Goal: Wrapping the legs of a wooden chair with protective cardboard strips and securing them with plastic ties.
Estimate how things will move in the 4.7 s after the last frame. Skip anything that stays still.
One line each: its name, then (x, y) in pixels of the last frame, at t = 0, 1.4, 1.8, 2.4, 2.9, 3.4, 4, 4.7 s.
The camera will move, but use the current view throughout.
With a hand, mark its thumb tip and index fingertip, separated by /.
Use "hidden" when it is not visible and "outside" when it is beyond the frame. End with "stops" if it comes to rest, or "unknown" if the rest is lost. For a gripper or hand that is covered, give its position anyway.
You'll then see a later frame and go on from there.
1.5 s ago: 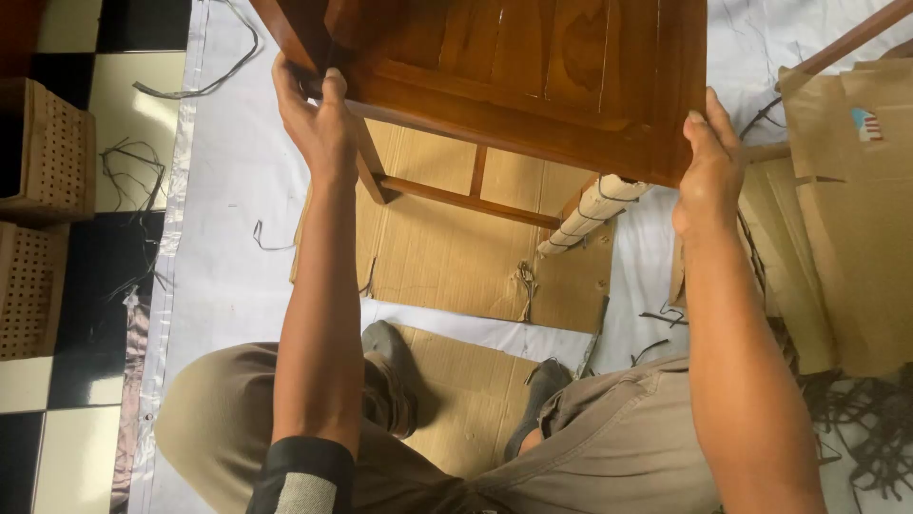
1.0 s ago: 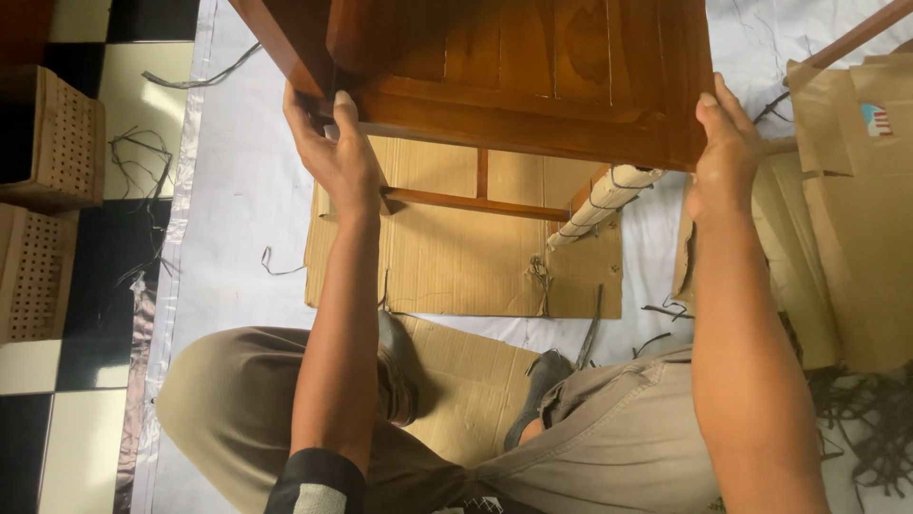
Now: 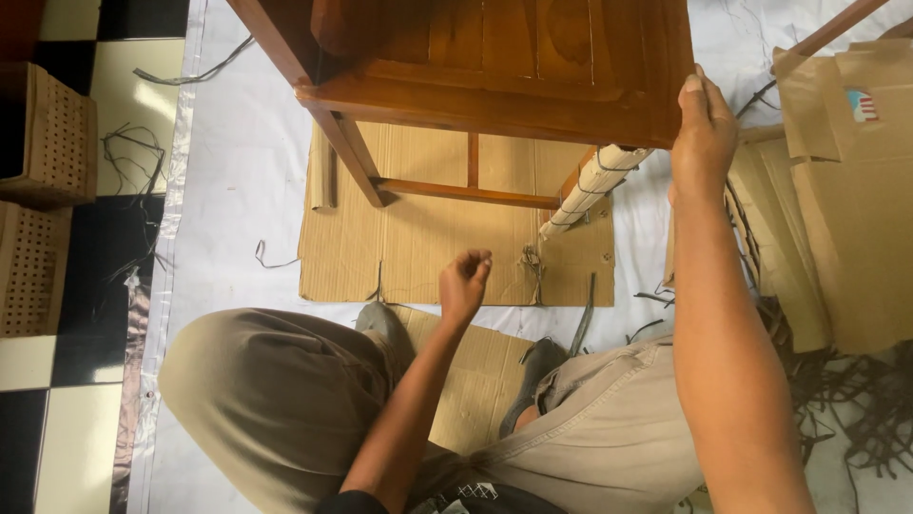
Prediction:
wooden chair: (478, 57) (469, 65) (472, 69) (465, 69) (459, 34) stops
left hand: (489, 263)/(488, 256) (581, 371)/(588, 371) (567, 327)/(570, 329) (571, 309)/(569, 310) (567, 309)/(570, 305) (564, 309)/(561, 311) (572, 323)/(572, 318) (564, 330)/(566, 323)
right hand: (695, 86)/(691, 70) (691, 104)/(683, 83) (699, 110)/(689, 91) (715, 124)/(702, 101) (643, 238)/(641, 239) (572, 342)/(579, 333) (593, 345)/(591, 343) (604, 341)/(601, 340)

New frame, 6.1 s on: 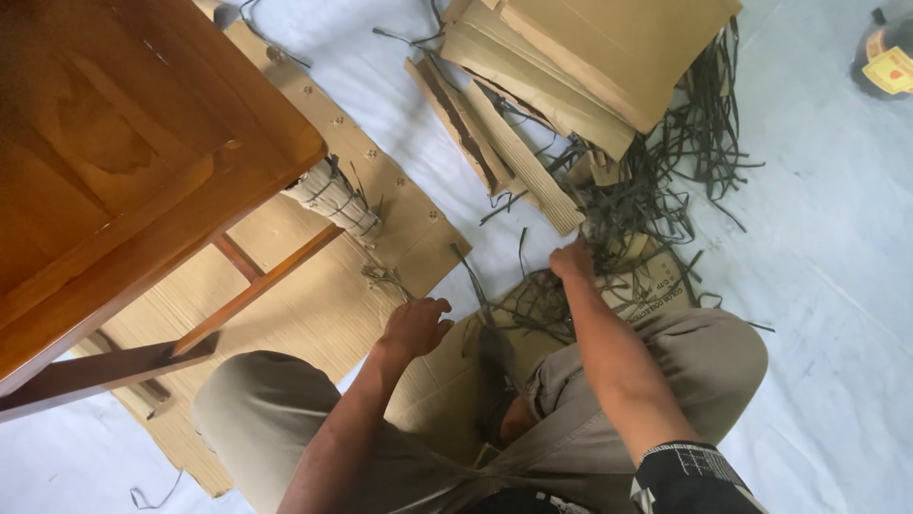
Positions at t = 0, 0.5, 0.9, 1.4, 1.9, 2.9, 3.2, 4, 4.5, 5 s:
flat pale cardboard strip: hidden hidden hidden (554, 187) (559, 151) (481, 191) (499, 208) stops
curled plain cardboard strip: hidden hidden hidden hidden hidden hidden hidden hidden (510, 98) (470, 209)
cardboard strip with red and blue print: hidden hidden hidden hidden hidden hidden hidden hidden (515, 106) (477, 212)
left hand: (446, 322)/(445, 312) (449, 320)/(449, 310) (443, 320)/(443, 310) (446, 311)/(447, 302) (450, 311)/(452, 299) (438, 283)/(426, 261) (434, 281)/(425, 260) (441, 308)/(428, 267) (445, 285)/(438, 271) (443, 268)/(437, 255)
right hand: (558, 249)/(576, 245) (580, 220)/(589, 206) (575, 233)/(583, 208) (576, 224)/(573, 222) (572, 191)/(578, 184) (507, 201)/(504, 187) (539, 156)/(540, 150) (552, 103)/(550, 104) (529, 115)/(518, 90) (503, 214)/(474, 173)

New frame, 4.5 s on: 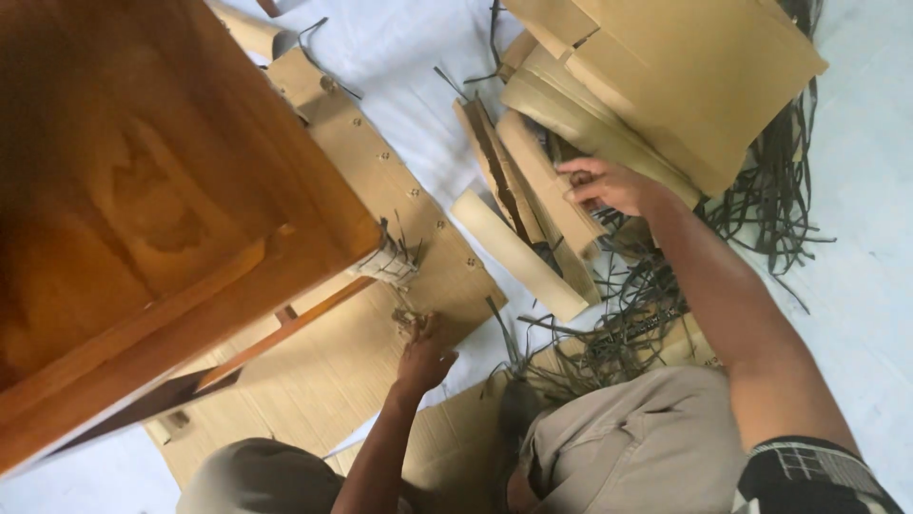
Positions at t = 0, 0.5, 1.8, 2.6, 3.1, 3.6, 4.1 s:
curled plain cardboard strip: (548, 178) (493, 305) (453, 328) (461, 318) (531, 262) (474, 288) (396, 354)
cardboard strip with red and blue print: (552, 183) (509, 282) (459, 300) (464, 294) (450, 304) (465, 336) (459, 303)
left hand: (457, 356)/(452, 337) (457, 356)/(452, 334) (444, 373)/(431, 344) (447, 374)/(441, 344) (445, 364)/(438, 336) (469, 365)/(459, 318) (422, 375)/(407, 356)
right hand: (566, 200)/(557, 169) (528, 318)/(502, 266) (472, 333)/(463, 328) (490, 325)/(488, 315) (540, 300)/(551, 287) (503, 322)/(509, 308) (429, 378)/(423, 345)

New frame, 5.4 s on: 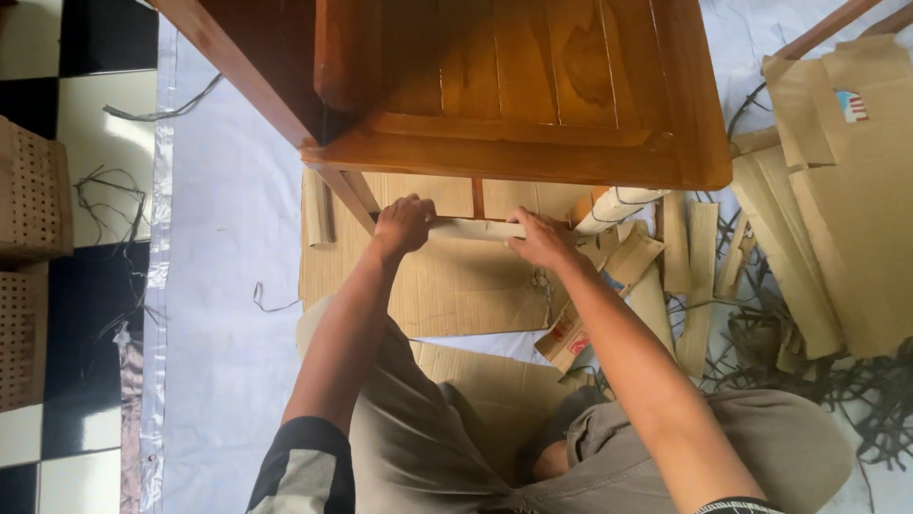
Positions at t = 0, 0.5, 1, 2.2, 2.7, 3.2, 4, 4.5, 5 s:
curled plain cardboard strip: (471, 228) (469, 217) (471, 213) (478, 228) (486, 227) stops
cardboard strip with red and blue print: (605, 293) (605, 293) (605, 293) (618, 258) (651, 262) (666, 272) stops
left hand: (425, 226)/(430, 218) (421, 215)/(423, 205) (437, 225)/(433, 215) (441, 236)/(433, 226) (504, 244)/(498, 224) (539, 325)/(543, 319) (548, 332)/(550, 325) stops
right hand: (510, 240)/(513, 223) (516, 224)/(508, 211) (524, 229)/(510, 202) (592, 315)/(588, 300) (639, 321)/(635, 311) (591, 358)/(587, 345) (629, 369)/(627, 370) (634, 382)/(633, 384) (624, 371)/(627, 382)

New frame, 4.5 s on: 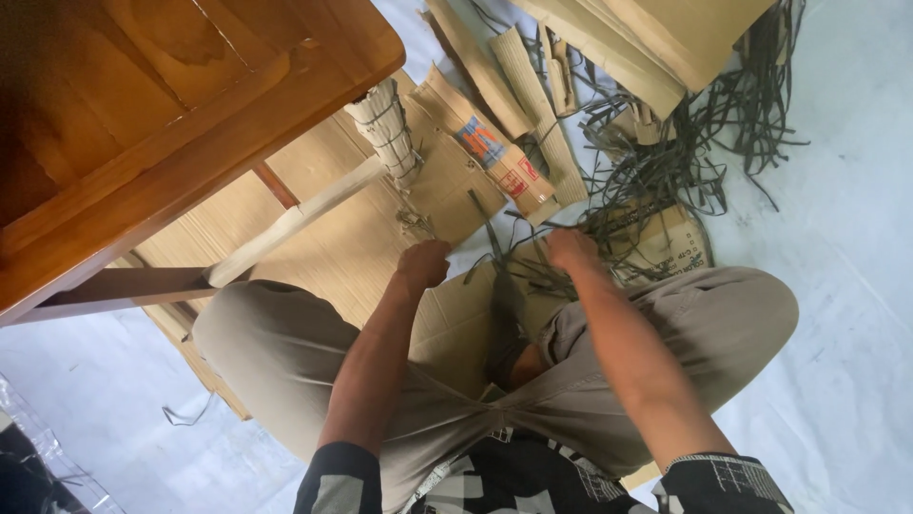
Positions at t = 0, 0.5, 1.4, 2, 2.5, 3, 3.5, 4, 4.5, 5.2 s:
dark plastic tie: (531, 238) (523, 243) (429, 212) (416, 210) (417, 215) (400, 205) (386, 187) (391, 187) (371, 171) hidden
left hand: (446, 263)/(446, 253) (445, 264)/(445, 255) (422, 204)/(423, 218) (370, 188)/(367, 172) (376, 181)/(366, 162) (380, 188)/(368, 176) (374, 170)/(367, 167) (368, 157)/(357, 170) (374, 162)/(367, 173) (376, 170)/(370, 182)
right hand: (550, 247)/(554, 248) (537, 243)/(547, 249) (442, 218)/(448, 220) (431, 218)/(441, 230) (426, 220)/(430, 227) (400, 184)/(399, 192) (388, 175)/(398, 183) (391, 188)/(390, 190) (373, 156)/(366, 158) (365, 152)/(366, 152)

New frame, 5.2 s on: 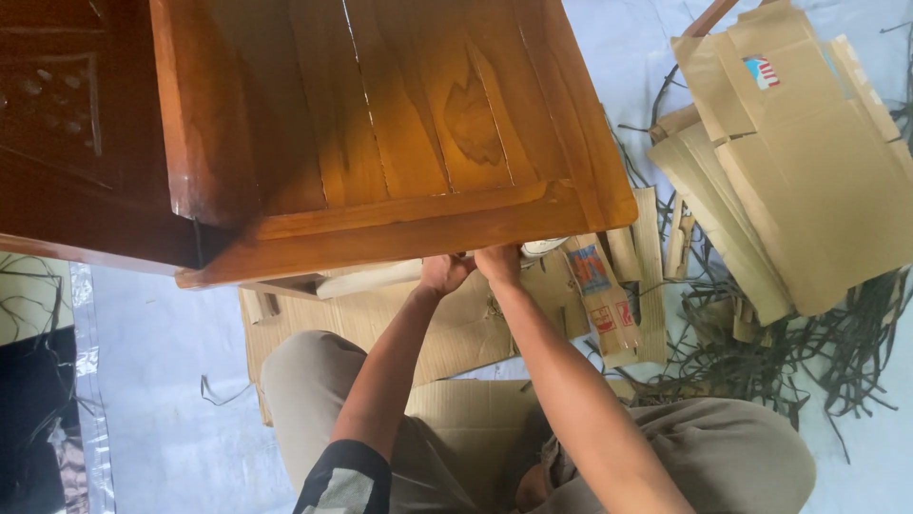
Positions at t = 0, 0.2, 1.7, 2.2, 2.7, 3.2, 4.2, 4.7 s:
left hand: (480, 259)/(468, 263) (480, 260)/(469, 264) (484, 257)/(477, 260) (483, 261)/(479, 254) (497, 261)/(486, 262) (493, 266)/(493, 265) (495, 262)/(490, 256) (489, 265)/(486, 258)
right hand: (482, 242)/(480, 241) (481, 244)/(480, 240) (479, 273)/(484, 276) (492, 280)/(497, 281) (497, 288)/(496, 269) (496, 278)/(492, 277) (495, 276)/(494, 270) (503, 264)/(504, 265)

